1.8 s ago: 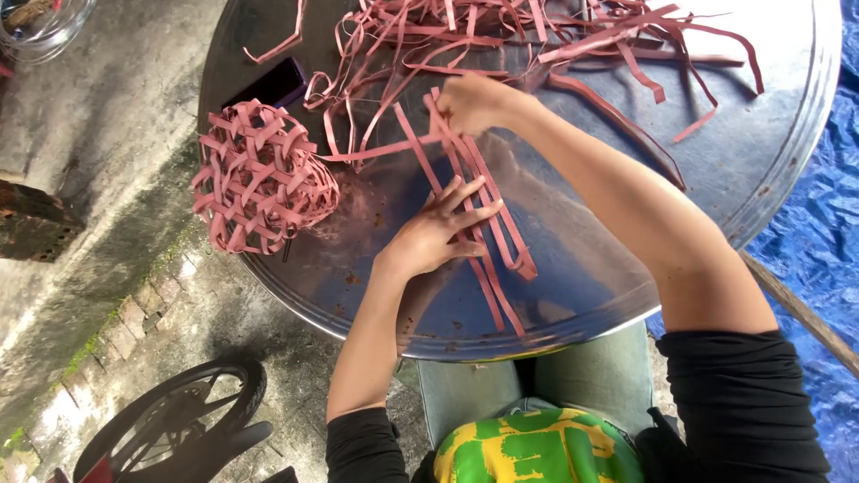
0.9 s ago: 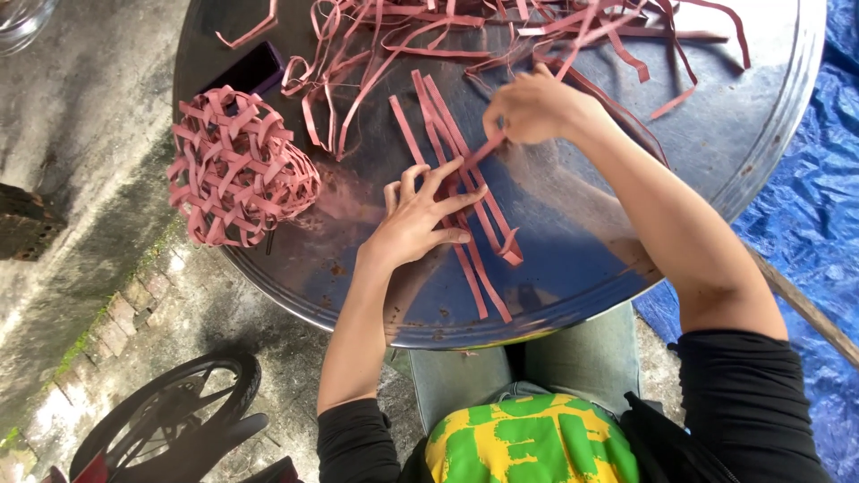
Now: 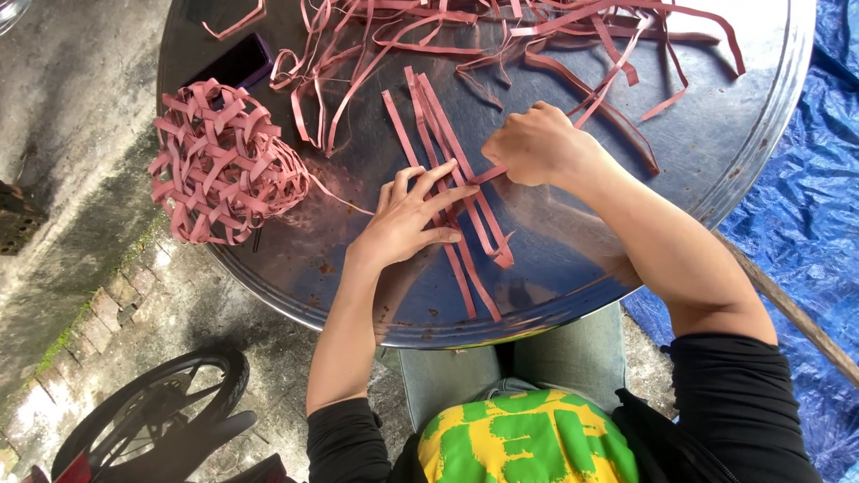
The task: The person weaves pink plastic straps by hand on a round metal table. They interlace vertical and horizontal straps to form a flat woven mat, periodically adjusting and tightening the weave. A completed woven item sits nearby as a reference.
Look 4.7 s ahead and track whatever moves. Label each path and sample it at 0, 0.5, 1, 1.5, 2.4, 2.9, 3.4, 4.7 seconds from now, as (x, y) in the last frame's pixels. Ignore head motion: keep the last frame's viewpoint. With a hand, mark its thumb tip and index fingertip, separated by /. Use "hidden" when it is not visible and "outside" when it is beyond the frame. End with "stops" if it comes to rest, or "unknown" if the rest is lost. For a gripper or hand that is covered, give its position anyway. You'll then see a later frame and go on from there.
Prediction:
pink plastic strap: (487, 176) (475, 183) (463, 187) (464, 189) (491, 177) stops
right hand: (518, 162)/(515, 166) (482, 219)/(465, 173) (473, 239)/(462, 171) (471, 239)/(459, 171) (586, 70)/(580, 71) unknown

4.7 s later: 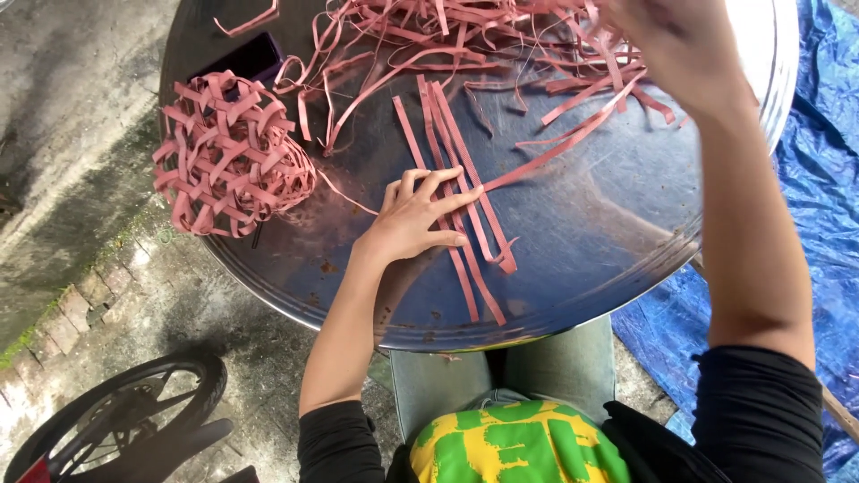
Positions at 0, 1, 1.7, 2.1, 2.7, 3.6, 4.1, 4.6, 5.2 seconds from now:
pink plastic strap: hidden (528, 187) (497, 119) (472, 102) (446, 107) (431, 102) (445, 148) (463, 152) (468, 171)
pink plastic strap: (451, 203) (451, 203) (451, 203) (451, 203) (451, 203) (433, 196) (445, 202) stops

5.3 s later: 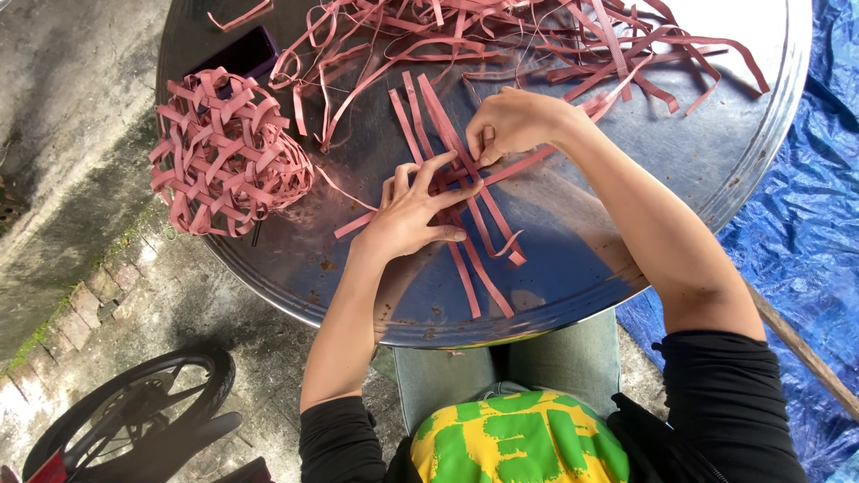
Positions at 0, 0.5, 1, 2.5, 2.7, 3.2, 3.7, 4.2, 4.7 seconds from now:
pink plastic strap: (470, 168) (471, 171) (459, 176) (452, 181) (453, 180) (457, 179) stops
left hand: (464, 235)/(480, 191) (470, 240)/(473, 177) (469, 241)/(454, 161) (468, 244)/(445, 175) (469, 244)/(444, 177) (470, 242)/(454, 167) (471, 243)/(458, 173) stops
right hand: (483, 164)/(483, 163) (489, 170)/(487, 159) (474, 211)/(473, 169) (472, 227)/(466, 179) (472, 226)/(465, 178) (473, 228)/(466, 174) (499, 237)/(476, 176) (493, 241)/(479, 179) (491, 244)/(476, 180)

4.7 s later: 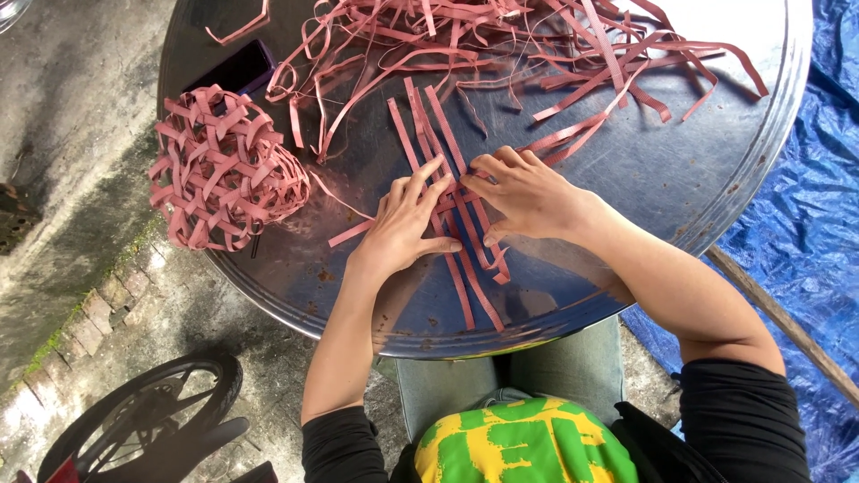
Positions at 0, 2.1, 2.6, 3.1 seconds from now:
pink plastic strap: (456, 186) (479, 181) stops
left hand: (465, 253)/(451, 179) (462, 251)/(466, 183) stops

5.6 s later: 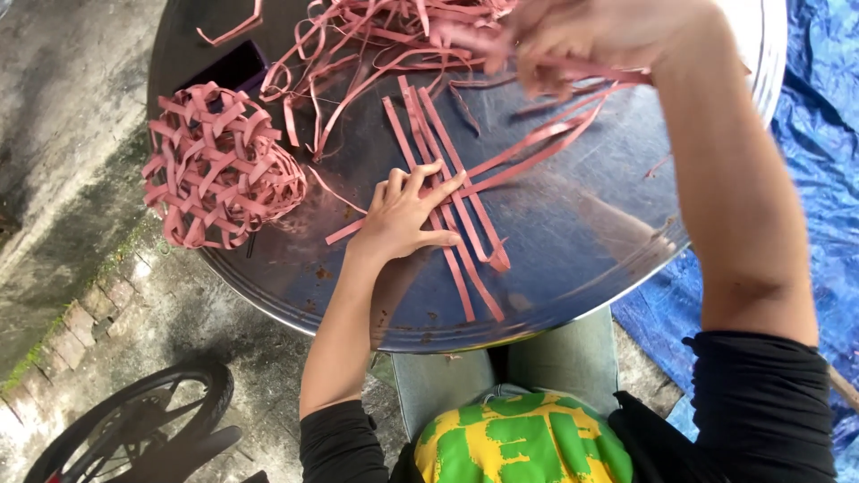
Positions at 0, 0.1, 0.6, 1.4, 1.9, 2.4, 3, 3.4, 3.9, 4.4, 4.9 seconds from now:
pink plastic strap: (544, 59) (535, 52) (522, 49) (513, 87) (510, 64) (503, 88) (515, 63) (511, 87) (510, 108) (457, 149) (481, 158)
right hand: (519, 64)/(515, 80) (540, 53)/(536, 76) (524, 60)/(509, 53) (493, 91)/(475, 60) (514, 65)/(485, 37) (526, 54)/(495, 71) (562, 51)/(500, 64) (528, 100)/(484, 74) (508, 109)/(468, 75) (439, 154)/(437, 150) (450, 164)/(433, 163)

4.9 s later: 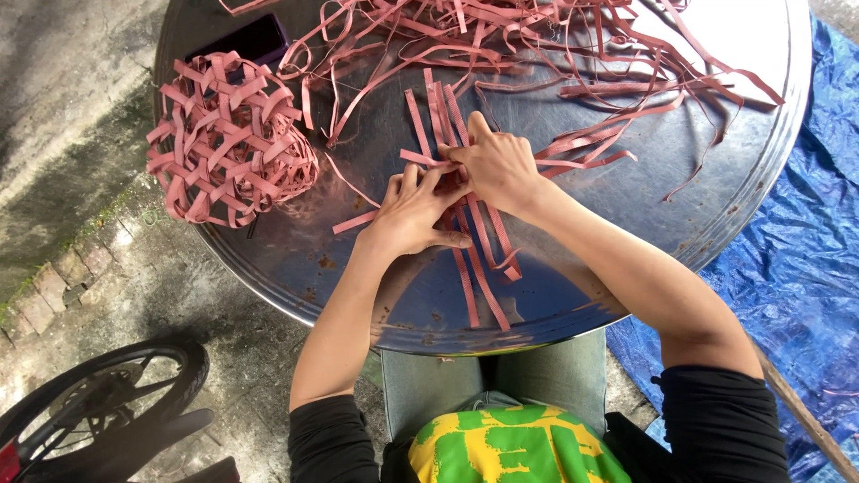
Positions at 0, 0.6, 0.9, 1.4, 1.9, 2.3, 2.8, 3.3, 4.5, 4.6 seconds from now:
pink plastic strap: (503, 165) (505, 163) (506, 164) (525, 156) (523, 155) (532, 155) (535, 155) (516, 105) (457, 84) (452, 85)
right hand: (472, 167)/(454, 164) (473, 160)/(453, 167) (473, 163)/(453, 165) (498, 159)/(466, 147) (499, 157)/(461, 146) (500, 147)/(467, 139) (500, 147)/(465, 134) (509, 121)/(496, 106) (459, 80)/(447, 78) (459, 86)/(445, 84)

